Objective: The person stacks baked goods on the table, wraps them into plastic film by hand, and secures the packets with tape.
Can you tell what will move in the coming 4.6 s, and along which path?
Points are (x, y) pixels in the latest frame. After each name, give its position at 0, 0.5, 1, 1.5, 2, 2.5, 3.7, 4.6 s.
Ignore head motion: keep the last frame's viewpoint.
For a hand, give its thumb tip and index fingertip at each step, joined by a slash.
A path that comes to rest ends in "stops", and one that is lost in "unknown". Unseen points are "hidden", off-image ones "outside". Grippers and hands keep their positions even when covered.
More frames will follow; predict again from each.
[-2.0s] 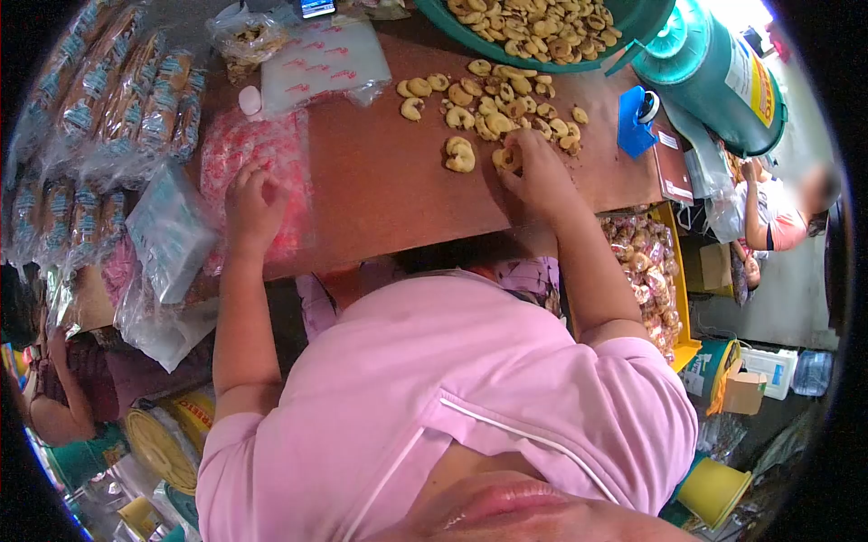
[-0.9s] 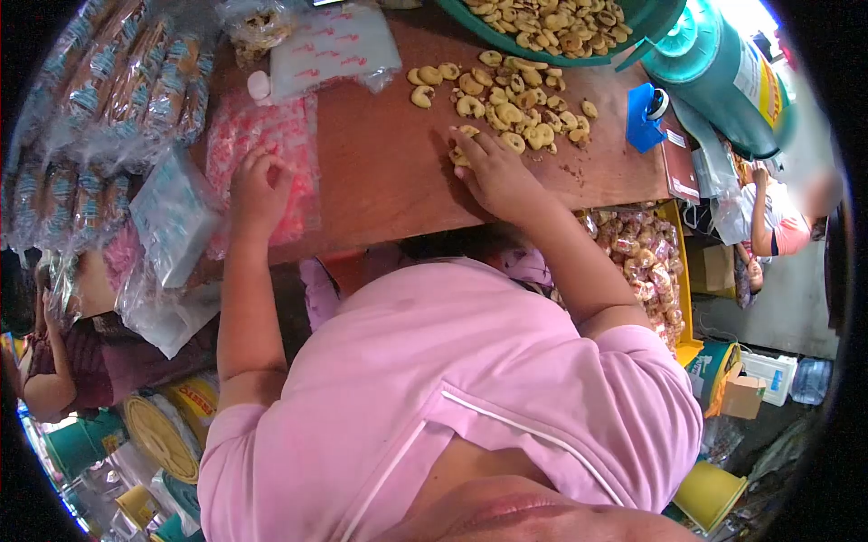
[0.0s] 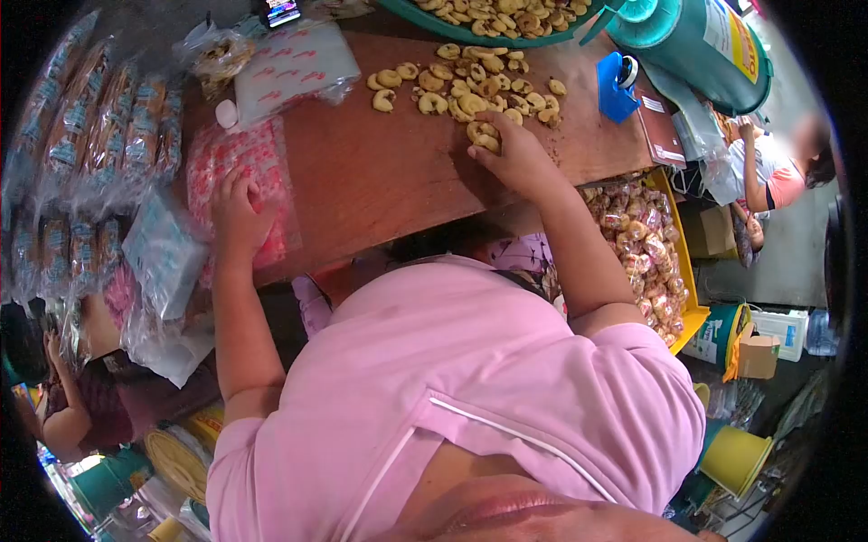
stack of curled golden cookies: (484, 135) (479, 160) (468, 199) (501, 108) (450, 146) (398, 198) (447, 171) (449, 166)
left hand: (260, 192)/(249, 194) (256, 190)/(248, 188) (259, 188)/(250, 185) (259, 185)/(254, 185) (312, 154)/(342, 155) (363, 135)/(420, 151) (242, 174)/(233, 170) (239, 176)/(231, 168)
right hand: (474, 154)/(481, 122) (481, 178)/(480, 145) (466, 214)/(458, 168) (492, 113)/(494, 73) (448, 169)/(436, 113) (387, 234)/(369, 149) (434, 192)/(439, 138) (436, 184)/(442, 138)

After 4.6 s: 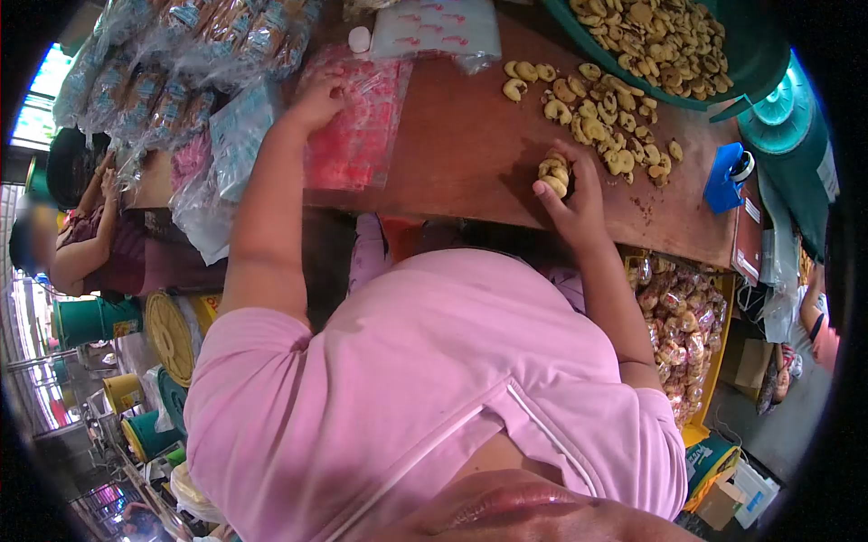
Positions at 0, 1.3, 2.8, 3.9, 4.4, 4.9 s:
stack of curled golden cookies: (552, 176) (510, 166) hidden hidden hidden hidden
clear plastic wrapper with red print: (353, 119) (504, 168) (508, 156) (483, 168) (486, 154) (497, 143)
left hand: (350, 100)/(346, 91) (497, 190)/(514, 131) (502, 184)/(540, 122) (466, 163)/(462, 155) (477, 151)/(477, 140) (479, 160)/(481, 149)
right hand: (534, 186)/(557, 147) (492, 182)/(537, 121) (499, 189)/(501, 163) (494, 164)/(499, 154) (487, 167)/(491, 151) (495, 160)/(499, 153)

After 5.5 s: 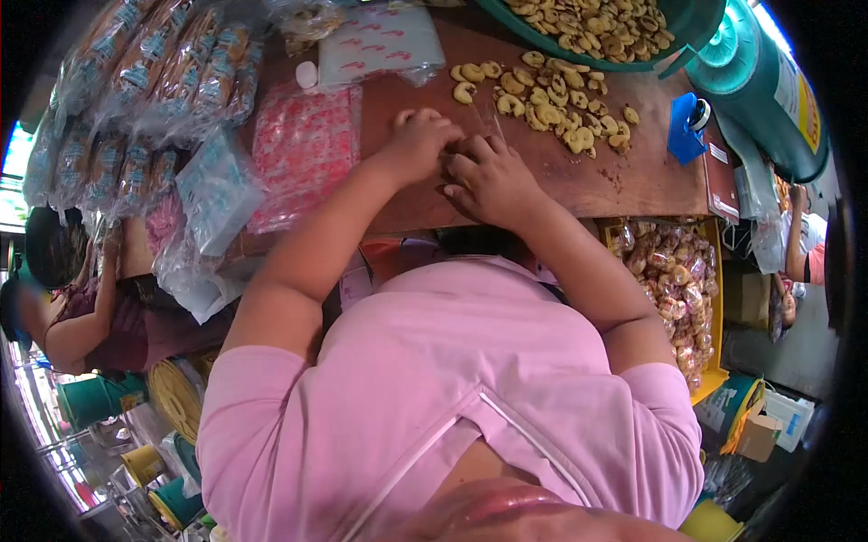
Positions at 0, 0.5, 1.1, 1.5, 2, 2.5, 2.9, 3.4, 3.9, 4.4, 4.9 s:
stack of curled golden cookies: hidden (453, 171) (472, 179) (472, 183) (477, 186) (469, 190) (469, 189) (471, 183) (477, 188) (462, 185) (486, 184)
clear plastic wrapper with red print: (468, 135) (455, 157) (488, 178) (491, 175) (486, 179) (481, 192) (476, 190) (479, 182) (482, 190) (466, 183) (491, 184)
left hand: (450, 159)/(454, 141) (471, 193)/(453, 154) (487, 194)/(472, 161) (485, 197)/(476, 167) (486, 193)/(479, 164) (475, 200)/(480, 171) (481, 199)/(477, 164) (481, 194)/(475, 158) (487, 209)/(473, 162) (452, 203)/(465, 147) (455, 211)/(495, 180)
right hand: (455, 187)/(455, 165) (463, 210)/(455, 180) (491, 214)/(494, 162) (507, 202)/(509, 192) (495, 179)/(496, 172) (502, 227)/(497, 211) (492, 191)/(492, 175) (494, 171)/(487, 158) (496, 193)/(489, 179) (494, 200)/(483, 177) (526, 197)/(518, 174)

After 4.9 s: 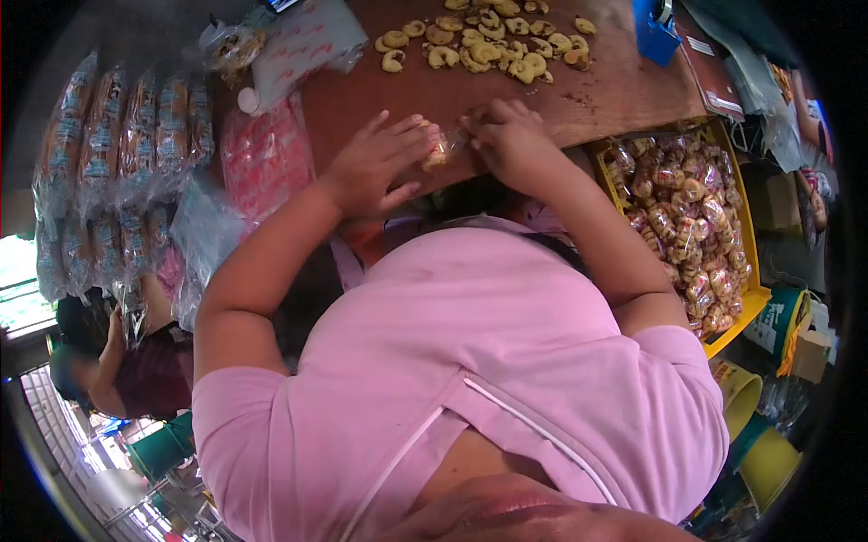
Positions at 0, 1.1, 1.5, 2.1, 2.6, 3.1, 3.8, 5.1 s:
stack of curled golden cookies: (433, 146) (498, 129) (499, 123) (499, 120) (498, 118) (498, 119) hidden (349, 144)
clear plastic wrapper with red print: (438, 145) (498, 129) (499, 123) (499, 120) (498, 118) (498, 119) hidden (349, 144)
left hand: (410, 183)/(436, 140) (515, 146)/(503, 120) (518, 140)/(501, 117) (517, 133)/(501, 114) (516, 131)/(500, 113) (516, 131)/(498, 114) (500, 95)/(485, 101) (293, 117)/(341, 127)
right hand: (483, 146)/(468, 125) (666, 13)/(666, 5) (661, 12)/outside outside (668, 19)/outside (668, 10)/(667, 4) (684, 51)/(679, 54) (366, 204)/(362, 184)

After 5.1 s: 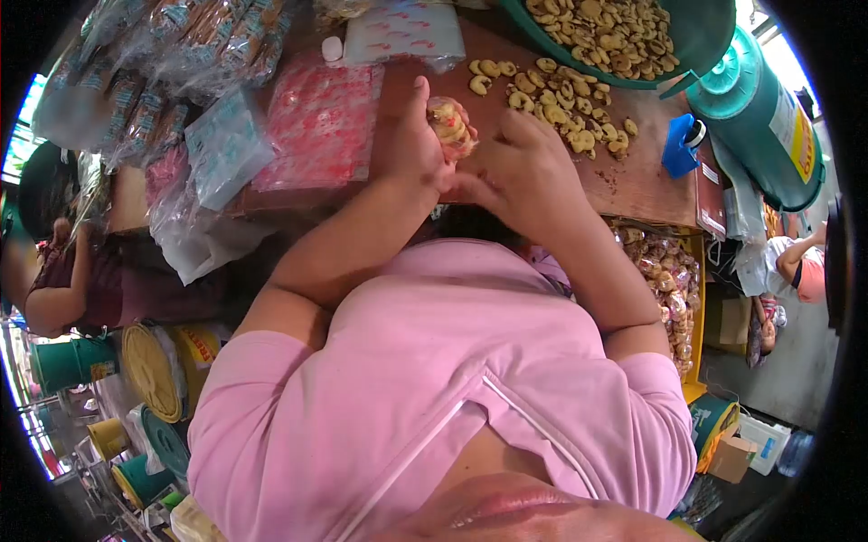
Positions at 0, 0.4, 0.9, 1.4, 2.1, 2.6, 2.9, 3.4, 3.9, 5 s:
stack of curled golden cookies: (450, 129) (437, 146) (436, 148) (454, 186) (472, 201) (487, 190) (514, 182) hidden hidden hidden
clear plastic wrapper with red print: (450, 129) (437, 146) (436, 148) (454, 186) (472, 201) (487, 190) (514, 182) hidden hidden hidden
left hand: (414, 81)/(452, 112) (398, 94)/(439, 133) (396, 105)/(442, 144) (434, 133)/(466, 181) (444, 145)/(478, 194) (449, 137)/(495, 166) (494, 146)/(515, 164) (540, 284)/(531, 293) (508, 409)/(502, 385) (470, 228)/(445, 211)
right hand: (472, 178)/(475, 162) (495, 157)/(517, 151) (448, 186)/(467, 179) (471, 207)/(490, 205) (482, 195)/(492, 180) (502, 177)/(503, 163) (509, 209)/(531, 187) (679, 290)/(693, 288) (554, 157)/(562, 142) (546, 171)/(551, 166)

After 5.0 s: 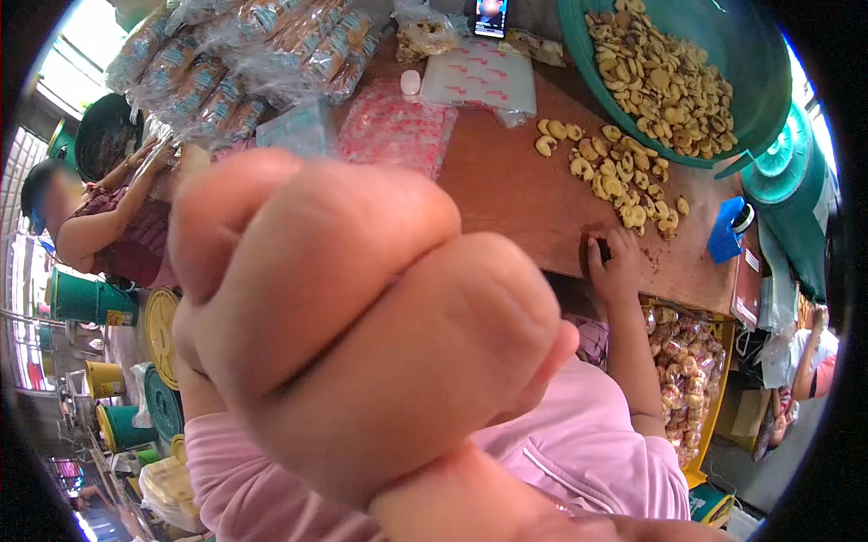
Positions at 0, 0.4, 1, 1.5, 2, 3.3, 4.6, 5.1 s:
left hand: (503, 307)/(482, 301) (501, 241)/(496, 191) (516, 271)/(536, 212) (490, 450)/(524, 438) outside (526, 181)/(523, 156) (526, 112)/(525, 109) (567, 135)/(565, 123)
right hand: (594, 242)/(599, 238) (595, 242)/(599, 237) (594, 241)/(597, 236) (595, 241)/(598, 236) (595, 243)/(598, 237) (616, 144)/(613, 133) (581, 138)/(580, 124) (577, 140)/(580, 128)

